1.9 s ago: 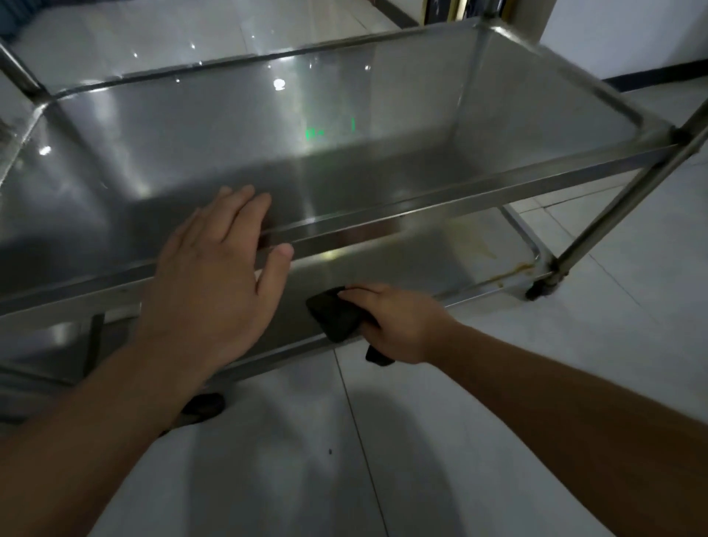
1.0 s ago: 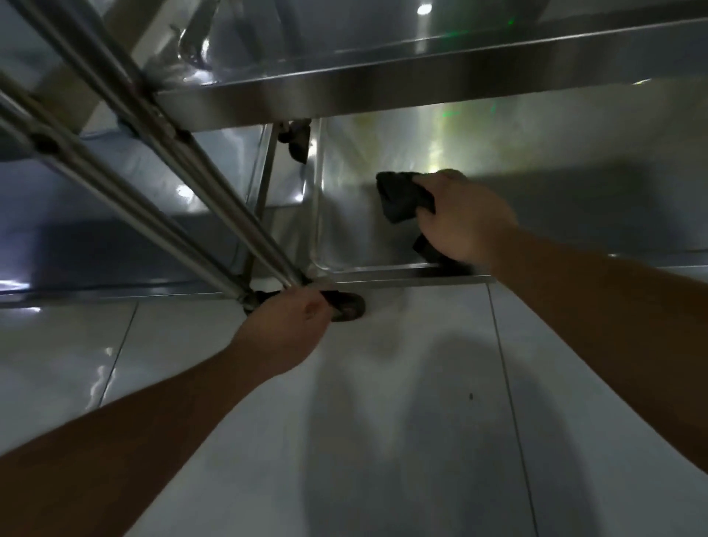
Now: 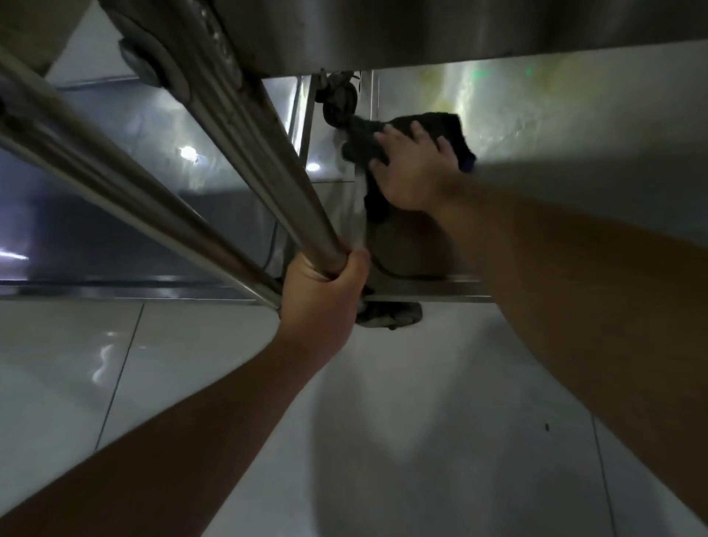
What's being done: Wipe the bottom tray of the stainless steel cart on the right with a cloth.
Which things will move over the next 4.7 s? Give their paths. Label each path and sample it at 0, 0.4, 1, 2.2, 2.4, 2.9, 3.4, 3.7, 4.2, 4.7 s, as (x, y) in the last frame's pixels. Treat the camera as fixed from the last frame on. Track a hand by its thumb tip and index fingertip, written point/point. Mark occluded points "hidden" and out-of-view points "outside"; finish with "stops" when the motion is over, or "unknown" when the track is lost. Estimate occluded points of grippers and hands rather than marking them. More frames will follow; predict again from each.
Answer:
dark cleaning cloth: (404, 150) (413, 194) (411, 242) outside outside outside outside outside outside outside
left hand: (356, 255)/(347, 279) (361, 258)/(354, 278) (360, 248)/(366, 264) (623, 348)/(633, 306) (683, 336)/(694, 265) outside outside outside outside outside
right hand: (373, 161)/(378, 135) (405, 207)/(391, 176) (389, 267)/(373, 228) outside/(690, 209) outside outside outside outside outside outside

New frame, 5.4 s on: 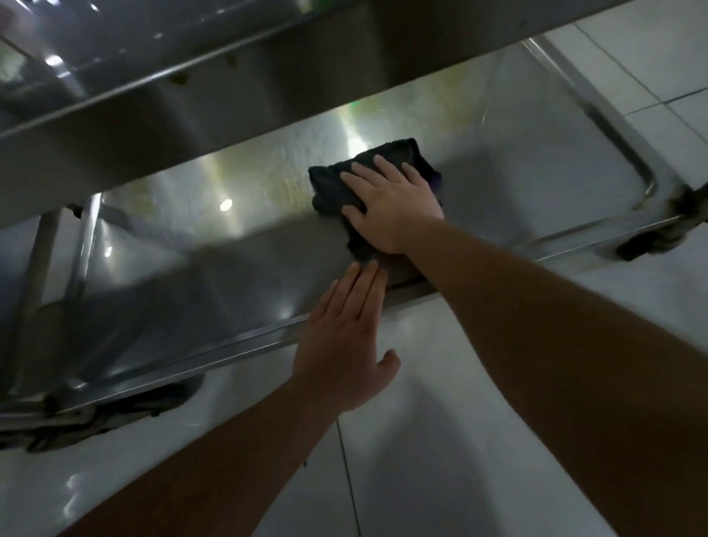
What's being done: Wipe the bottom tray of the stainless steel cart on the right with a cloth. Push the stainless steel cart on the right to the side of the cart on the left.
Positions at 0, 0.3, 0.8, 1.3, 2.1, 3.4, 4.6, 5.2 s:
dark cleaning cloth: (371, 186) (525, 159) (248, 222) (342, 204) (293, 213) (292, 287) hidden hidden
left hand: (397, 349)/(378, 269) (361, 345)/(337, 267) (253, 384)/(219, 305) (179, 397)/(132, 329) (180, 390)/(124, 329) (170, 400)/(137, 326) unknown
right hand: (346, 204)/(345, 170) (488, 160)/(511, 130) (225, 243)/(231, 208) (304, 208)/(337, 180) (256, 216)/(293, 190) (271, 324)/(278, 264) unknown

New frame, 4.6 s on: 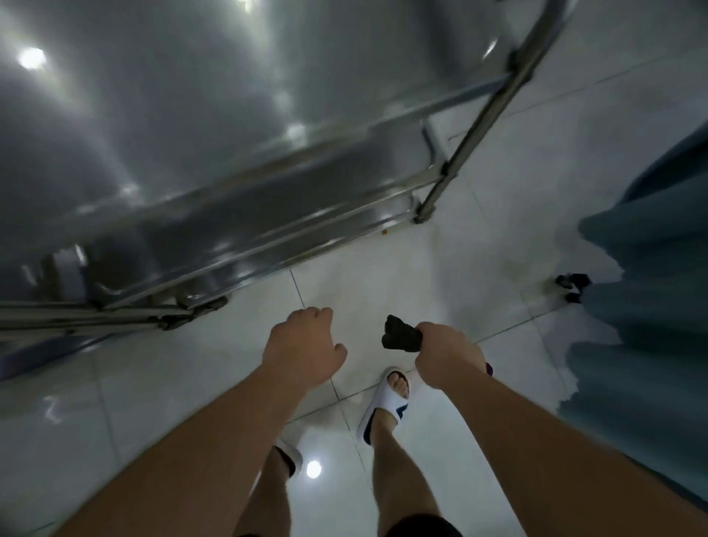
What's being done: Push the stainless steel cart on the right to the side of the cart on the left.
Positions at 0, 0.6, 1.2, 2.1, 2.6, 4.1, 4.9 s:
dark cleaning cloth: (407, 337) outside outside outside outside outside outside
left hand: (341, 341)/(327, 311) (675, 126)/(622, 85) outside outside outside outside outside
right hand: (432, 358)/(419, 348) outside outside outside outside outside outside

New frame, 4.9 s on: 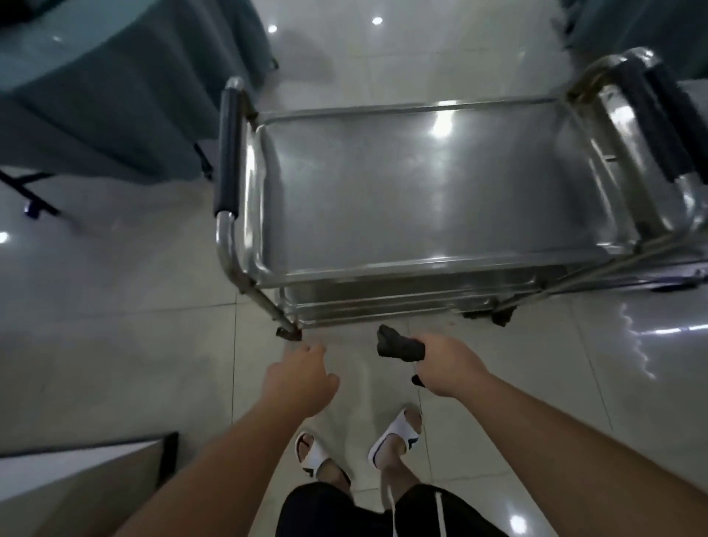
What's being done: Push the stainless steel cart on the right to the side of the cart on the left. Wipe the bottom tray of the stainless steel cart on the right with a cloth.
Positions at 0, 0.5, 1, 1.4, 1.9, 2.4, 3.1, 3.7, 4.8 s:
dark cleaning cloth: (403, 347) (358, 348) (353, 328) (337, 303) (322, 292) (327, 309) (319, 301) (306, 272) (361, 300)
left hand: (333, 372)/(323, 348) (318, 377)/(308, 363) (326, 345)/(320, 336) (324, 326)/(318, 313) (313, 334)/(310, 323) (301, 326)/(294, 319) (293, 316)/(292, 322) (293, 318)/(293, 324) (329, 337)/(325, 335)
right hand: (418, 369)/(410, 351) (371, 361)/(363, 352) (366, 334)/(357, 327) (347, 310)/(338, 301) (333, 299)/(328, 291) (318, 317)/(318, 303) (315, 310)/(310, 295) (295, 277)/(297, 264) (352, 307)/(351, 292)

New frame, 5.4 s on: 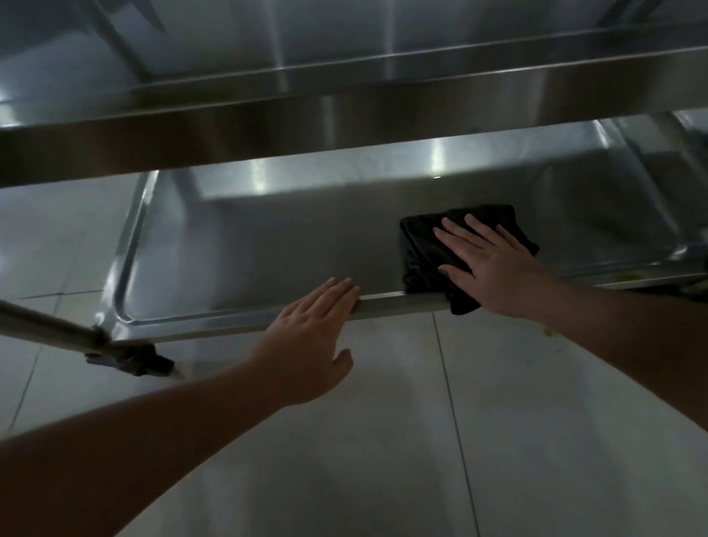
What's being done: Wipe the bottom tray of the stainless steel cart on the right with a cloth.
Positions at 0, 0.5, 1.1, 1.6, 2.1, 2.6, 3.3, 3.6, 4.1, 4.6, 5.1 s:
dark cleaning cloth: (462, 249) (583, 236) (547, 248) (559, 170) (610, 163) (522, 212) (395, 226) (524, 178) (350, 239) (362, 173) (281, 273)
left hand: (355, 344)/(357, 278) (482, 331)/(483, 258) (479, 333)/(477, 260) (477, 337)/(480, 262) (475, 340)/(475, 266) (473, 335)/(479, 260) (288, 309)/(274, 271) (268, 302)/(255, 266) (241, 298)/(235, 266) (226, 304)/(219, 269) (222, 303)/(212, 271)
right hand: (443, 264)/(435, 224) (564, 249)/(559, 212) (525, 256)/(528, 227) (528, 170)/(540, 148) (588, 158)/(608, 140) (509, 218)/(501, 189) (380, 242)/(370, 211) (488, 171)/(516, 159) (338, 260)/(328, 228) (318, 177)/(348, 153) (268, 334)/(259, 257)

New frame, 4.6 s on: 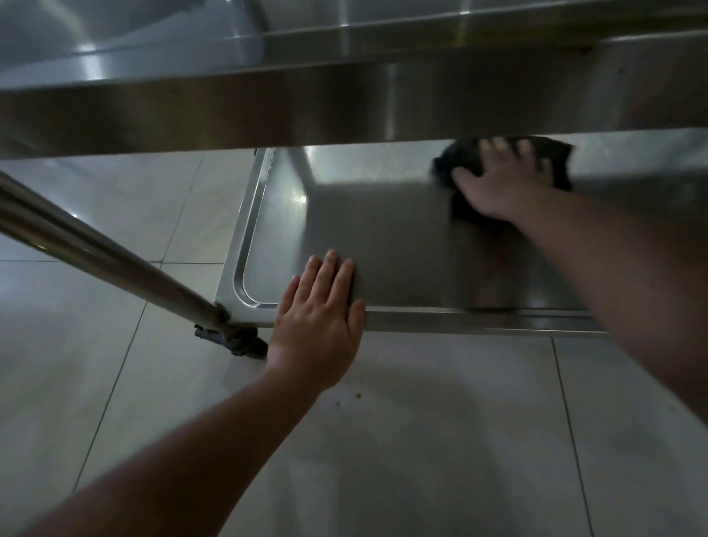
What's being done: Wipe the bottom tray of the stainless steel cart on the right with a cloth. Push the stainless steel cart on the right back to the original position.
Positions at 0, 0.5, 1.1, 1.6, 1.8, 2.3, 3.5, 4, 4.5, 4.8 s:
dark cleaning cloth: (503, 168) (420, 272) (458, 392) hidden hidden hidden hidden hidden hidden hidden
left hand: (358, 298)/(345, 258) (355, 296)/(335, 260) (372, 377)/(349, 342) unknown
right hand: (454, 169)/(485, 144) (405, 338)/(390, 251) (512, 410)/(447, 378) unknown

